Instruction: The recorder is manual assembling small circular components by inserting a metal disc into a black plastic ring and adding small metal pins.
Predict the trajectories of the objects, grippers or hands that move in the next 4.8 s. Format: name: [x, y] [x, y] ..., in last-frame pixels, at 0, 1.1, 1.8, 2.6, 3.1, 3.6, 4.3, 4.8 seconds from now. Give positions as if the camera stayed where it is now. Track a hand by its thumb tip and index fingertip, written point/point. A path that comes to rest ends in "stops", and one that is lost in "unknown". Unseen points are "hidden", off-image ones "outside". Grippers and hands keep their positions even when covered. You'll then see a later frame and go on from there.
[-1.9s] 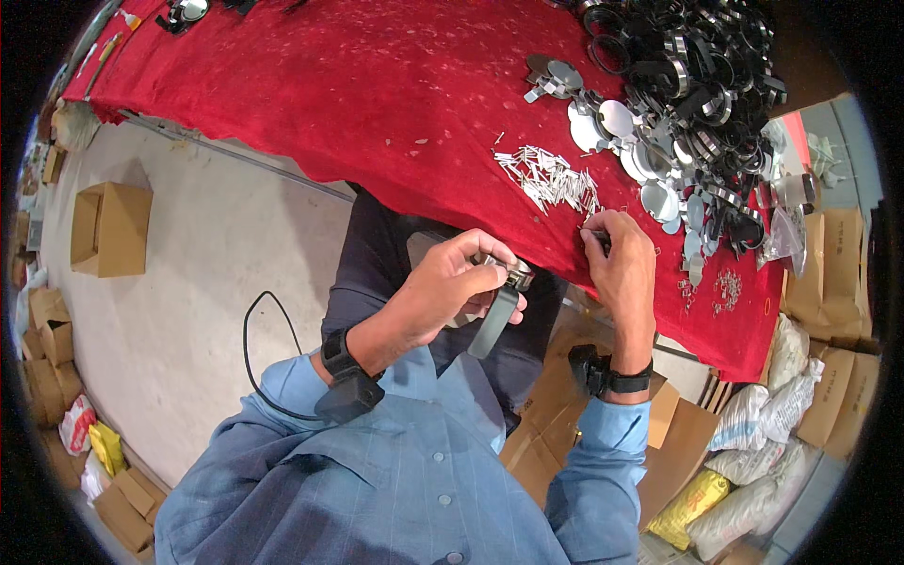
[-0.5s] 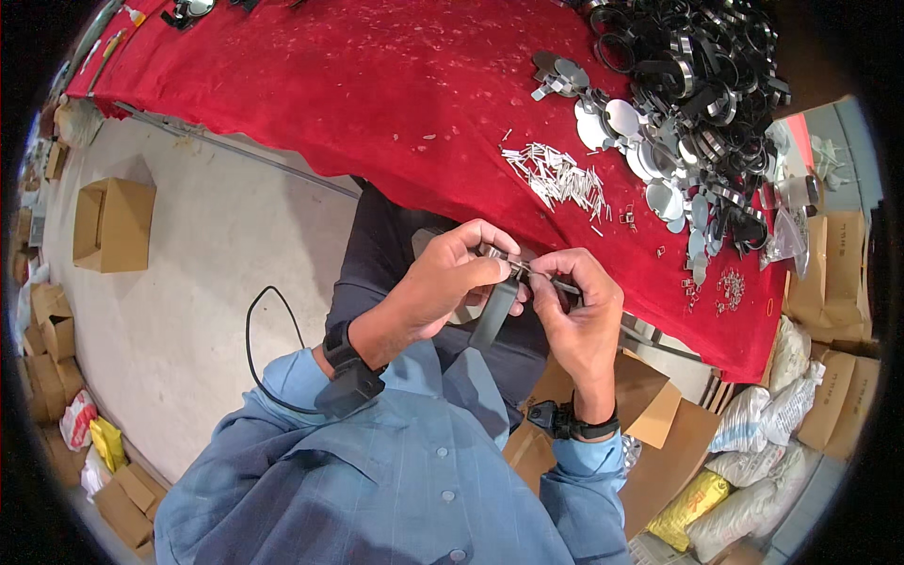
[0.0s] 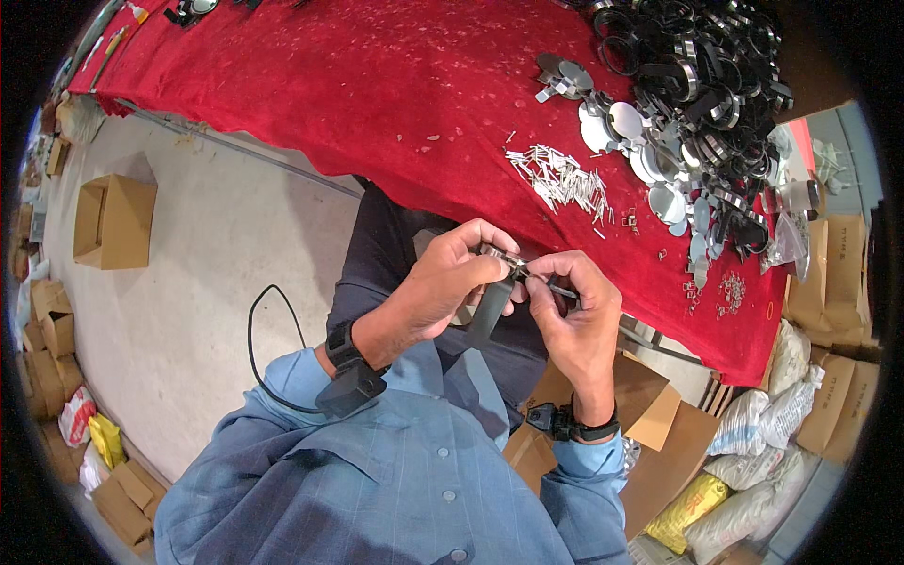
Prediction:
right hand: [535, 287]/[536, 271] [530, 274]/[540, 251] [529, 279]/[538, 250] [530, 274]/[538, 250] [527, 276]/[533, 249] [531, 269]/[538, 254] [529, 271]/[531, 268] [524, 267]/[525, 273]

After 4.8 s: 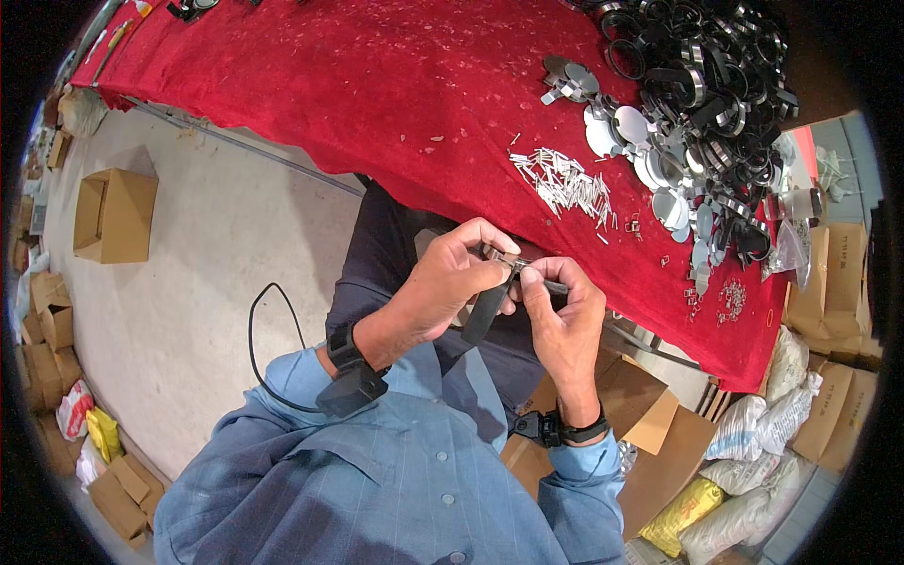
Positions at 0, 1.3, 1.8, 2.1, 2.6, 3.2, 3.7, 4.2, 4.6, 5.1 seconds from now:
round steel lid assembly with black handle: [507, 261] [517, 273] [498, 220] [485, 221] [474, 220] [481, 217] [478, 211] [479, 203] [384, 101] [350, 25]
small black hand tool: [555, 288] [569, 288] [558, 294] [536, 296] [524, 291] [528, 287] [534, 285] [536, 283] [611, 209] [613, 172]
left hand: [504, 270]/[514, 250] [511, 272]/[516, 255] [512, 280]/[510, 242] [517, 305]/[514, 261] [512, 299]/[517, 262] [519, 293]/[525, 260] [504, 292]/[502, 252] [502, 281]/[509, 233] [419, 116]/[418, 78] outside
right hand: [526, 271]/[527, 278] [547, 275]/[553, 269] [526, 296]/[541, 277] [486, 299]/[525, 278] [487, 291]/[518, 267] [498, 289]/[523, 268] [500, 283]/[529, 269] [513, 272]/[531, 263] [610, 205]/[615, 196] [596, 132]/[614, 116]

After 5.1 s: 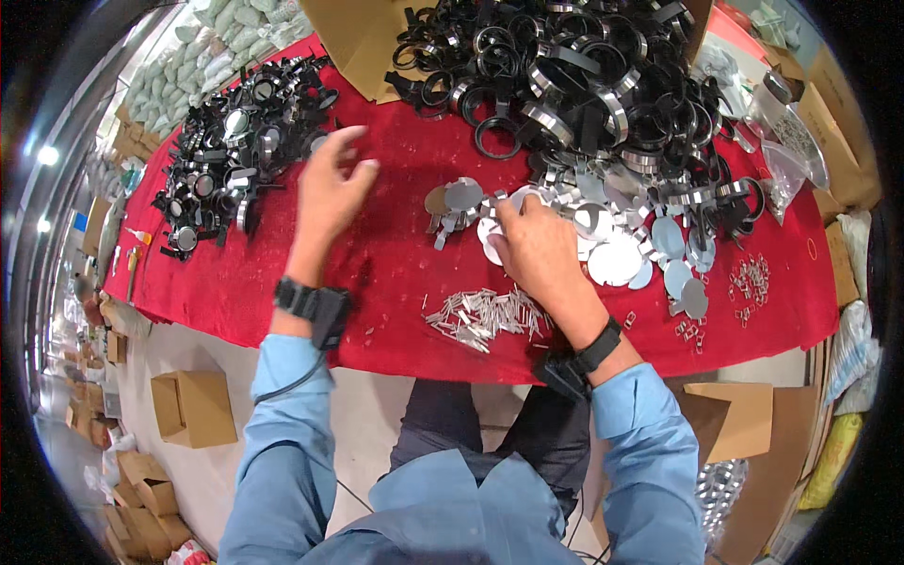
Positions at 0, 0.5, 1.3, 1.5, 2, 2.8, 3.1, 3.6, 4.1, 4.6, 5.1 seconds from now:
black ring with steel band and handle: [497, 138] [488, 156] [306, 315] [339, 296] [370, 280] [410, 381] [415, 382] [413, 386] [404, 385] [422, 407] [422, 405]
metal disc with tab: hidden hidden hidden hidden [527, 285] [424, 372] [429, 372] [426, 378] [414, 381] [430, 404] [430, 403]
small black hand tool: [514, 279] [503, 243] [559, 284] [553, 297] [552, 331] [472, 427] [485, 421] [482, 427] [462, 452] [479, 417] [480, 417]
left hand: [369, 164]/[358, 129] [481, 138]/[463, 142] [335, 306]/[305, 287] [365, 327]/[336, 306] [370, 297]/[361, 278] [424, 407]/[429, 371] [428, 407]/[434, 378] [424, 409]/[431, 391] [406, 394]/[421, 376] [410, 412]/[439, 396] [414, 410]/[441, 393]
right hand: [501, 235]/[506, 210] [492, 236]/[502, 225] [549, 285]/[557, 275] [546, 294]/[553, 282] [550, 318]/[544, 311] [454, 406]/[449, 399] [461, 405]/[463, 396] [458, 410]/[456, 404] [432, 438]/[430, 428] [442, 410]/[441, 377] [444, 409]/[445, 376]

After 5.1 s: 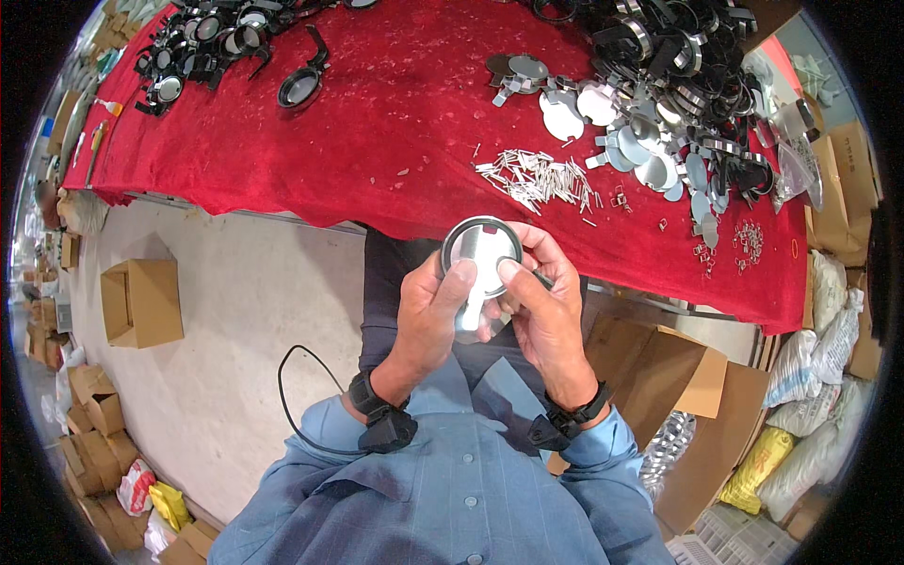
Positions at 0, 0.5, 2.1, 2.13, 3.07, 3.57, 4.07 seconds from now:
small black hand tool: [542, 280] [550, 266] [666, 223] [662, 223] [665, 223] [627, 253] [619, 251]
left hand: [466, 263]/[487, 253] [480, 303]/[492, 259] [468, 288]/[476, 265] stops
right hand: [507, 262]/[502, 230] [523, 253]/[509, 243] [645, 208]/[647, 207] [644, 209]/[645, 208] [648, 209]/[649, 209] [610, 242]/[610, 223] [604, 242]/[608, 231]

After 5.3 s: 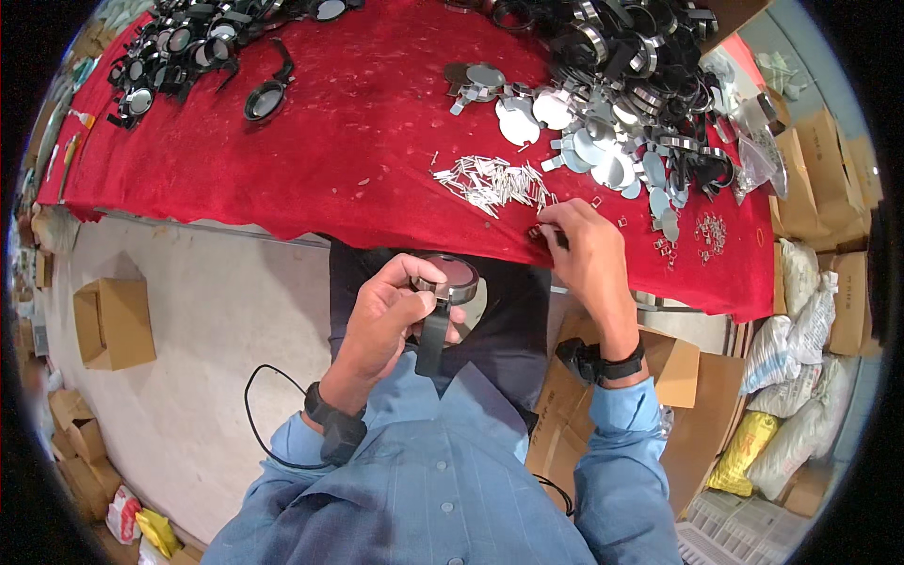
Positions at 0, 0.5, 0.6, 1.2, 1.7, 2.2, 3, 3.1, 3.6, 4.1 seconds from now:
small black hand tool: [561, 239] [564, 241] [554, 243] [526, 291] [494, 307] [494, 301] [605, 223] [606, 218] [565, 229] [553, 239]
small wire spring: [534, 232] [530, 234] [522, 239] [449, 284] [396, 302] [399, 302] hidden hidden hidden hidden
right hand: [555, 233]/[553, 222] [545, 229]/[559, 229] [537, 232]/[551, 229] [490, 280]/[493, 270] [457, 298]/[456, 286] [460, 294]/[464, 282] [589, 224]/[592, 215] [587, 218]/[590, 210] [550, 228]/[554, 221] [548, 235]/[550, 215]

